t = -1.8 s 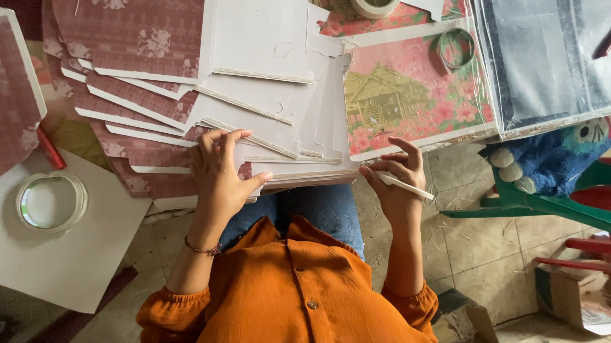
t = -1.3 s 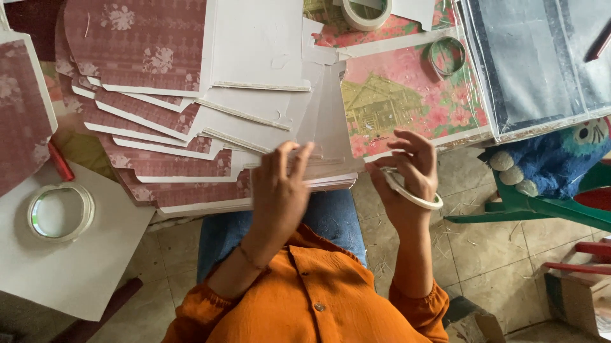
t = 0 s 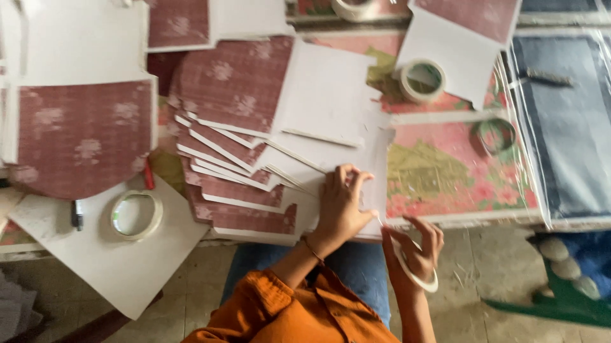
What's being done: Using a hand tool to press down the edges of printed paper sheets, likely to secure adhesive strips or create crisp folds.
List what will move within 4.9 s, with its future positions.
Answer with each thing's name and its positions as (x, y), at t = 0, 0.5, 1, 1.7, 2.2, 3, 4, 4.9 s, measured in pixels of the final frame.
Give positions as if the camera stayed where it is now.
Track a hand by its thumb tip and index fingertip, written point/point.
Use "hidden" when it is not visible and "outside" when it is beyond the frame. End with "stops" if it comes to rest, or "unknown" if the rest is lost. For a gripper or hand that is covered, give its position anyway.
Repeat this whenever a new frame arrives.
thin white tape roll: (414, 265) (422, 266) (364, 254) (353, 259) (442, 257) (460, 258) (413, 252) (371, 256)
fanned bunch of maroon and white printed sheets: (277, 124) (273, 134) (273, 134) (276, 127) (284, 128) (287, 124) (289, 124) (282, 130)
left hand: (372, 213)/(368, 178) (221, 126)/(215, 108) (299, 221)/(299, 201) (310, 225)/(302, 199) (310, 226)/(304, 200) (308, 207)/(321, 198) (369, 216)/(366, 186) (313, 211)/(308, 178)
right hand: (387, 229)/(388, 228) (395, 229)/(397, 223) (328, 229)/(329, 227) (325, 225)/(325, 218) (401, 226)/(410, 227) (416, 216)/(423, 217) (387, 222)/(393, 216) (339, 231)/(341, 222)

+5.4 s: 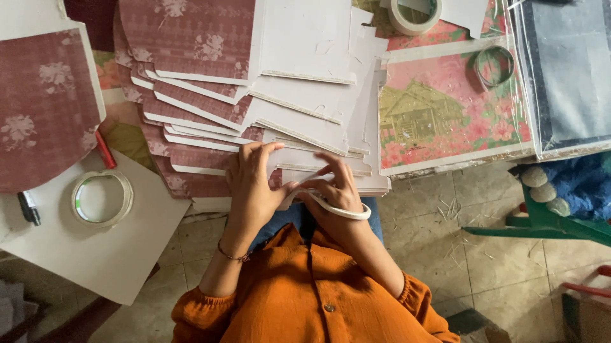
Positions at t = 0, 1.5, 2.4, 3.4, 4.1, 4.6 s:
thin white tape roll: (340, 207) (426, 203) (421, 208) (349, 209) (434, 205) (447, 207)
left hand: (296, 189)/(281, 148) (292, 163)/(298, 145) (376, 170)/(357, 136) (298, 187)/(280, 145) (301, 188)/(283, 149) (338, 188)/(341, 149)
right hand: (301, 190)/(306, 183) (393, 173)/(399, 172) (391, 175)/(395, 174) (308, 187)/(312, 186) (393, 182)/(404, 182) (407, 174)/(418, 178)

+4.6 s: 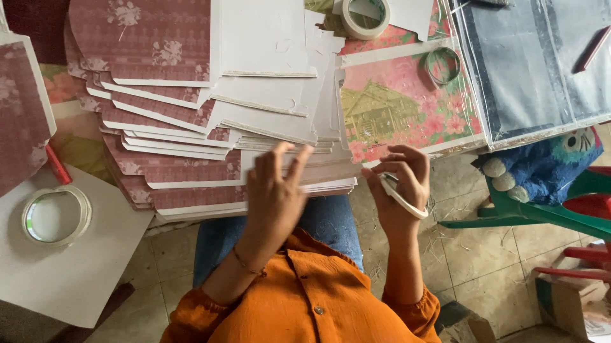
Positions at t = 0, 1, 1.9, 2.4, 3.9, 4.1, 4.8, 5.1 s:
thin white tape roll: (403, 196) (382, 199) (303, 204) (357, 206) (384, 191) (381, 192) (380, 204) (386, 212)
left hand: (304, 187)/(302, 148) (330, 174)/(322, 133) (248, 181)/(229, 139) (254, 187)/(233, 143) (274, 168)/(278, 133) (322, 169)/(326, 137) (336, 172)/(329, 138) (324, 163)/(325, 138)
right hand: (364, 168)/(375, 171) (350, 175)/(351, 170) (263, 189)/(263, 186) (314, 184)/(322, 184) (352, 168)/(357, 165) (351, 173)/(351, 168) (350, 176)/(353, 176) (358, 189)/(360, 181)

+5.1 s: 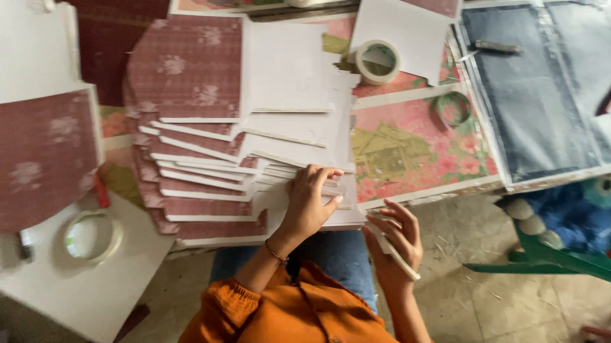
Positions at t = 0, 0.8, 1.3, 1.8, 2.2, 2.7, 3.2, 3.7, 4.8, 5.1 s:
thin white tape roll: (394, 252) (328, 241) (417, 235) (409, 236) (402, 238) (385, 236) (382, 265) (324, 245) (398, 238) (415, 241)
left hand: (336, 199)/(338, 176) (282, 224)/(270, 188) (288, 226)/(274, 186) (329, 223)/(315, 182) (260, 188)/(273, 174) (331, 210)/(328, 175) (334, 212)/(328, 175) (271, 225)/(258, 184) (292, 222)/(273, 183) (314, 223)/(309, 191)
right hand: (367, 227)/(369, 220) (290, 223)/(293, 220) (370, 217)/(380, 217) (374, 215)/(383, 216) (360, 206)/(369, 207) (354, 209)/(356, 204) (346, 231)/(348, 231) (287, 227)/(291, 226) (363, 222)/(374, 219) (372, 214)/(380, 213)

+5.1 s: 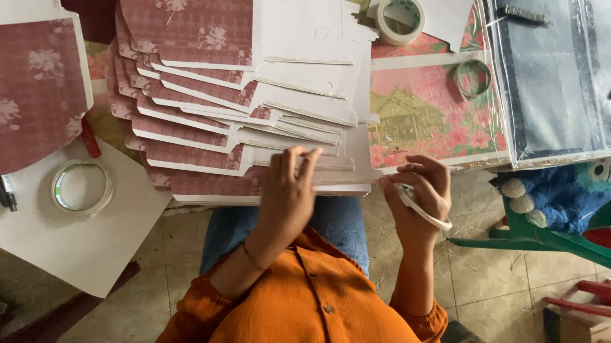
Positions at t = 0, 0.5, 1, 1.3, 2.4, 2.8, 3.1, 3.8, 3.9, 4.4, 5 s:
thin white tape roll: (423, 208) (388, 199) (389, 206) (387, 214) (329, 209) (417, 209) (409, 207) (392, 200) (390, 200) (391, 207) (376, 217)
left hand: (317, 186)/(315, 153) (298, 174)/(305, 143) (341, 181)/(341, 150) (345, 182)/(341, 150) (285, 189)/(264, 138) (285, 190)/(267, 141) (290, 189)/(274, 144) (282, 161)/(287, 124) (316, 175)/(318, 134) (345, 181)/(341, 147) (304, 166)/(303, 132)
right hand: (381, 179)/(389, 179) (356, 179)/(360, 173) (355, 181)/(360, 177) (358, 186)/(361, 183) (296, 186)/(298, 182) (375, 186)/(384, 187) (372, 187)/(382, 187) (362, 174)/(367, 174) (361, 179)/(363, 176) (361, 183)/(363, 182) (339, 190)/(342, 183)

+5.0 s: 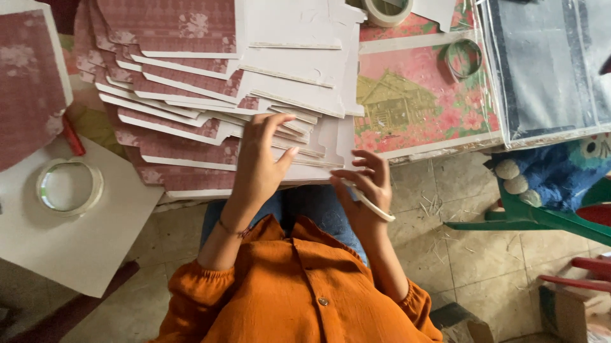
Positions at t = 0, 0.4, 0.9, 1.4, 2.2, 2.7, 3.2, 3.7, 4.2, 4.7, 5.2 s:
thin white tape roll: (369, 202) (321, 195) (401, 192) (403, 188) (380, 184) (381, 214) (326, 196) (361, 192) (405, 189) (416, 184) (383, 183)
left hand: (295, 155)/(292, 119) (269, 180)/(252, 136) (275, 179)/(253, 136) (321, 180)/(314, 150) (324, 162)/(319, 139) (334, 166)/(318, 140) (266, 177)/(250, 136) (274, 180)/(252, 138) (277, 179)/(253, 136) (256, 149)/(267, 129) (328, 162)/(332, 127)
right hand: (331, 177)/(334, 170) (282, 176)/(287, 175) (357, 175)/(366, 173) (370, 165)/(378, 167) (349, 164)/(350, 158) (348, 179)/(353, 183) (288, 179)/(293, 176) (319, 169)/(327, 164) (368, 170)/(378, 170) (376, 152)/(390, 157) (354, 160)/(355, 157)

